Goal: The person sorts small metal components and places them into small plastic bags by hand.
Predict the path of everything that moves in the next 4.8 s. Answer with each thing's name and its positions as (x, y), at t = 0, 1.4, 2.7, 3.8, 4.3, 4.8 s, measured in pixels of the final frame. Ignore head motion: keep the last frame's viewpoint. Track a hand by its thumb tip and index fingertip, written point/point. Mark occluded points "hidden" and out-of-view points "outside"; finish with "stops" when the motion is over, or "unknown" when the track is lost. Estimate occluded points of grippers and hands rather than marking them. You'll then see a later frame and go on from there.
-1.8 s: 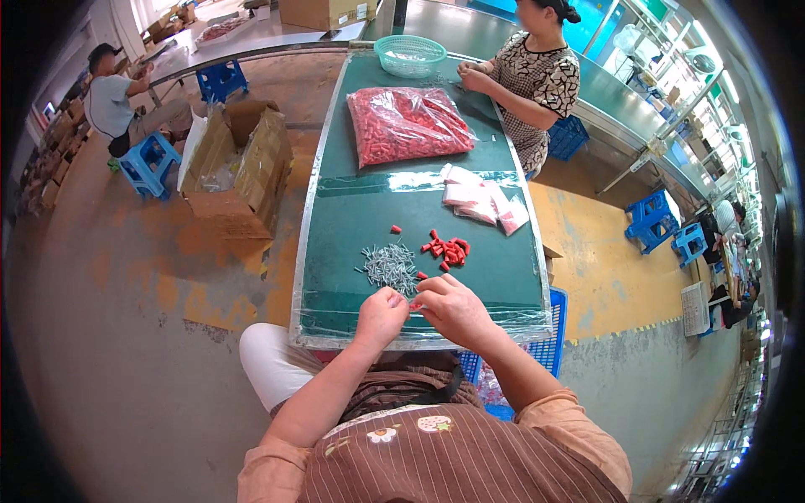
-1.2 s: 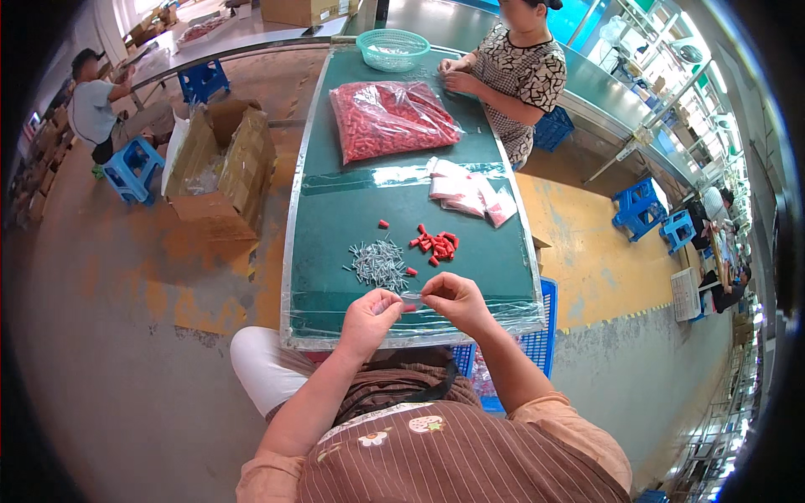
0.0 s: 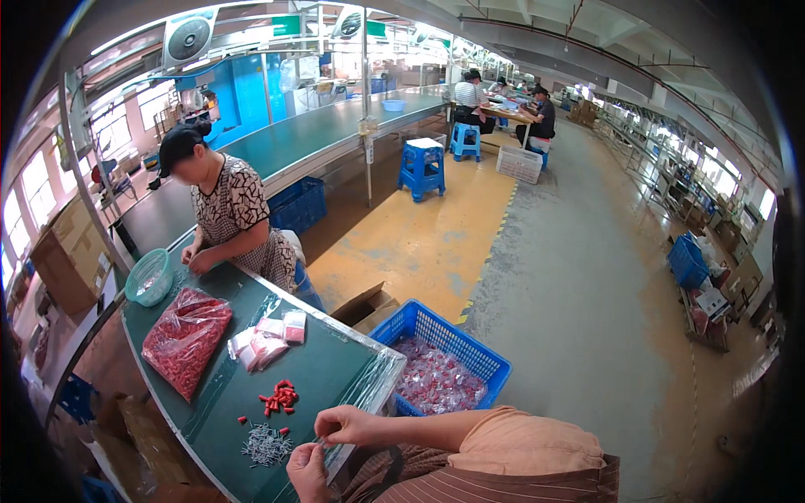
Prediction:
small clear plastic bag: hidden (304, 450) (301, 451) (298, 459) (297, 459) (293, 466)
left hand: (317, 451)/(316, 448) (295, 464)/(296, 459) (303, 455)/(306, 454) (307, 461)/(310, 463) (302, 466)/(306, 470) (298, 472)/(302, 477)
right hand: (330, 442)/(323, 436) (314, 442)/(306, 438) (307, 448)/(292, 442) (308, 458)/(309, 454) (306, 461)/(311, 456) (306, 467)/(310, 462)

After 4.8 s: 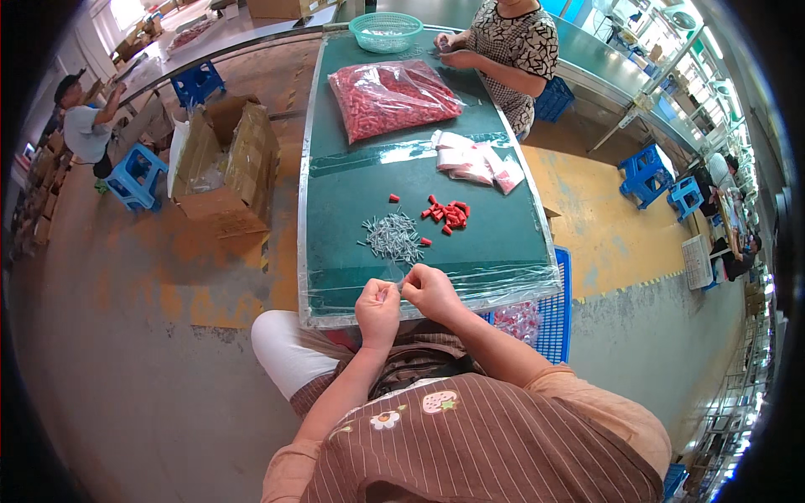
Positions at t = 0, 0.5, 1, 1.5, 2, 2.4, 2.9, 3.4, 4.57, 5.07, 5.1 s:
small clear plastic bag: (395, 277) (402, 279) (392, 285) (402, 286) (398, 281) (404, 301) (392, 293) (392, 291) (389, 284) stops
left hand: (394, 286)/(392, 293) (403, 290)/(401, 297) (393, 292)/(393, 300) (405, 294)/(403, 301) (401, 290)/(397, 298) (395, 292)/(395, 298) (381, 291)/(378, 294) (379, 291)/(377, 295) (378, 281)/(374, 285) (386, 275)/(383, 280) (385, 275)/(383, 281)
right hand: (405, 288)/(410, 287) (409, 289)/(414, 289) (404, 291)/(411, 292) (410, 290)/(415, 291) (414, 290)/(421, 291) (409, 306)/(415, 304) (405, 249)/(407, 240) (413, 241)/(412, 237) (409, 251)/(409, 244) (402, 278)/(399, 274) (403, 276)/(400, 271)

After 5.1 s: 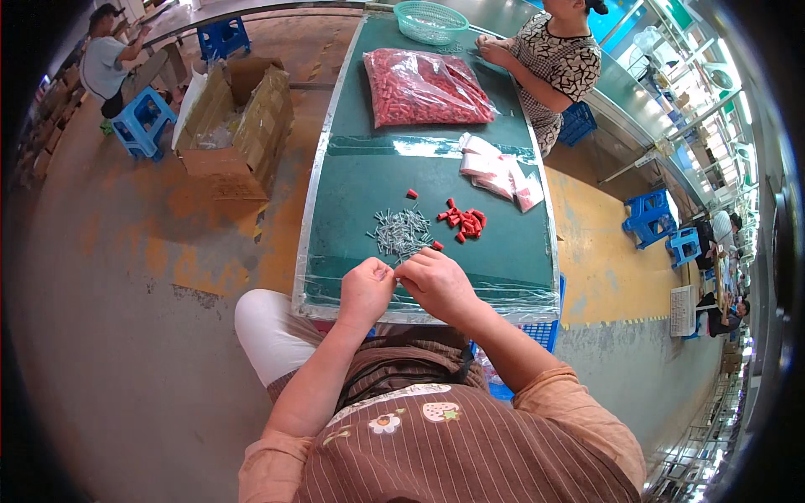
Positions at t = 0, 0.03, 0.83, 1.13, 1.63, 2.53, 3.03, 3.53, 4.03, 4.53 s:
small clear plastic bag: (396, 278) (397, 278) (387, 281) (386, 282) (380, 271) (399, 273) (412, 282) (410, 278) (414, 277) (433, 297)
red plastic cap: (436, 245) (436, 245) hidden hidden (405, 228) hidden hidden hidden hidden hidden
red plastic cap: (411, 194) (411, 194) (411, 194) (410, 191) (387, 232) hidden hidden hidden hidden hidden
left hand: (391, 272)/(387, 277) (390, 272)/(386, 277) (377, 277)/(375, 282) (373, 277)/(371, 281) (370, 268)/(367, 271) (391, 268)/(388, 273) (408, 279)/(406, 278) (401, 275)/(399, 278) (405, 276)/(404, 277) (426, 292)/(424, 294)
right hand: (409, 280)/(407, 275) (411, 277)/(408, 272) (440, 236)/(438, 235) (417, 191)/(416, 187) (390, 240)/(388, 231) (408, 279)/(404, 267) (425, 281)/(425, 275) (427, 277)/(426, 263) (425, 284)/(426, 270) (445, 301)/(448, 292)

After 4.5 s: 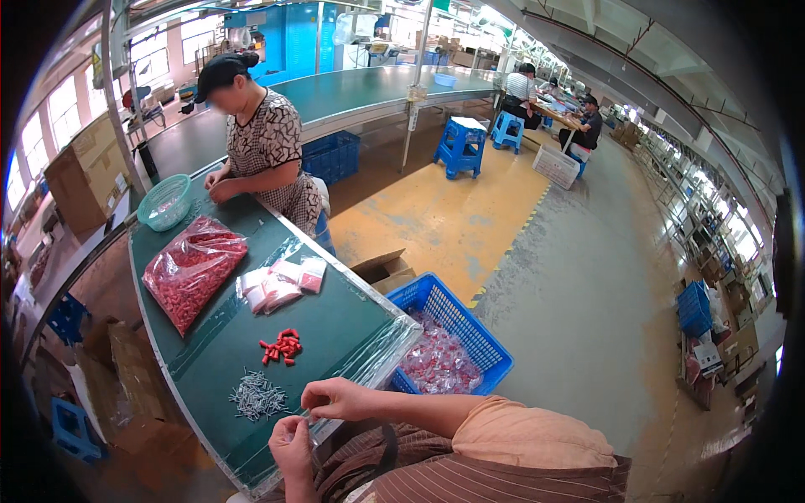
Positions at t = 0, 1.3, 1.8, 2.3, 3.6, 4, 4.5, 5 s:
small clear plastic bag: hidden (340, 434) (337, 420) (339, 424) (352, 413) (350, 414) (339, 430) (335, 424)
left hand: (302, 420)/(303, 423) (325, 420)/(329, 416) (321, 423)/(321, 417) (335, 427)/(328, 421) (353, 416)/(348, 422) (351, 419)/(349, 420) (346, 436)/(345, 441) (336, 430)/(333, 432)
right hand: (315, 417)/(311, 409) (356, 440)/(349, 426) (345, 426)/(334, 412) (343, 417)/(345, 415) (356, 411)/(358, 407) (354, 415)/(352, 413) (343, 426)/(347, 423) (347, 432)/(347, 427)

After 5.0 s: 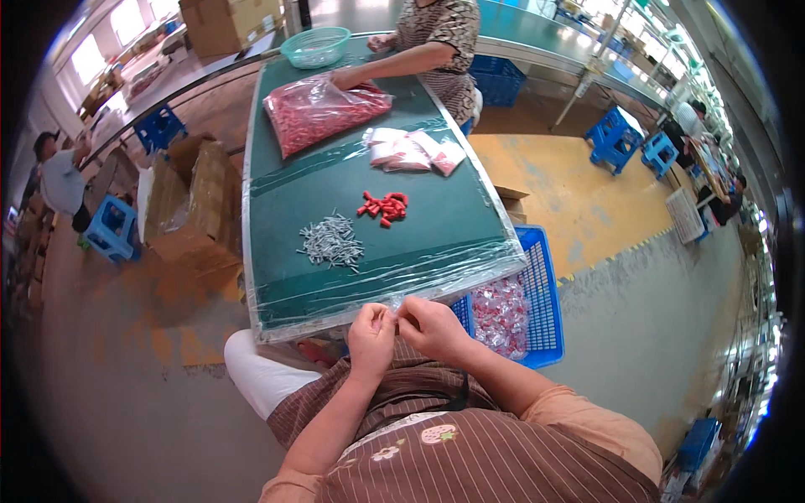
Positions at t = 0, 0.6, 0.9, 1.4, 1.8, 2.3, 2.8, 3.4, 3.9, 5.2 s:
small clear plastic bag: (395, 308) (371, 307) (372, 314) (352, 298) (340, 300) (352, 286) (351, 283) (350, 280) (352, 285) (368, 270)
pinch of red plastic caps: hidden hidden hidden hidden hidden hidden hidden (386, 221) (387, 227) (374, 268)
left hand: (391, 315)/(386, 315) (365, 313)/(363, 315) (363, 317)/(362, 318) (342, 302)/(339, 306) (338, 299)/(336, 303) (351, 290)/(348, 293) (346, 288)/(344, 293) (337, 287)/(338, 293) (338, 289)/(340, 294) (369, 274)/(364, 278)
right hand: (403, 322)/(406, 316) (370, 257)/(373, 252) (372, 247)/(373, 246) (373, 249)/(374, 248) (368, 253)/(370, 251) (357, 290)/(355, 281) (371, 288)/(366, 282) (391, 222)/(389, 214) (395, 225)/(390, 218) (385, 269)/(386, 266)

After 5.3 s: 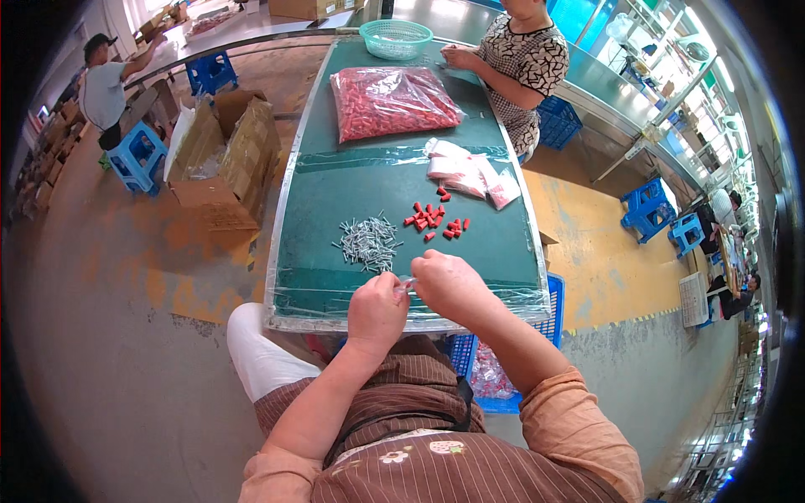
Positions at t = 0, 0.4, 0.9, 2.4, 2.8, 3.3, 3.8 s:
small clear plastic bag: (404, 285) (405, 288) (416, 298) (429, 301) (478, 315) hidden hidden
small clear plastic bag: hidden hidden hidden hidden hidden (405, 303) (432, 298)
pinch of red plastic caps: (409, 285) (414, 294) (421, 306) hidden (471, 320) hidden hidden
left hand: (402, 288)/(396, 290) (400, 287)/(394, 290) (407, 297)/(405, 299) (421, 302)/(422, 301) (409, 296)/(418, 296) (414, 310)/(421, 288) (424, 310)/(422, 291)
right hand: (424, 282)/(425, 279) (416, 293)/(415, 286) (428, 298)/(429, 291) (437, 297)/(435, 284) (493, 313)/(494, 305) (496, 317)/(497, 306) (435, 298)/(436, 295)

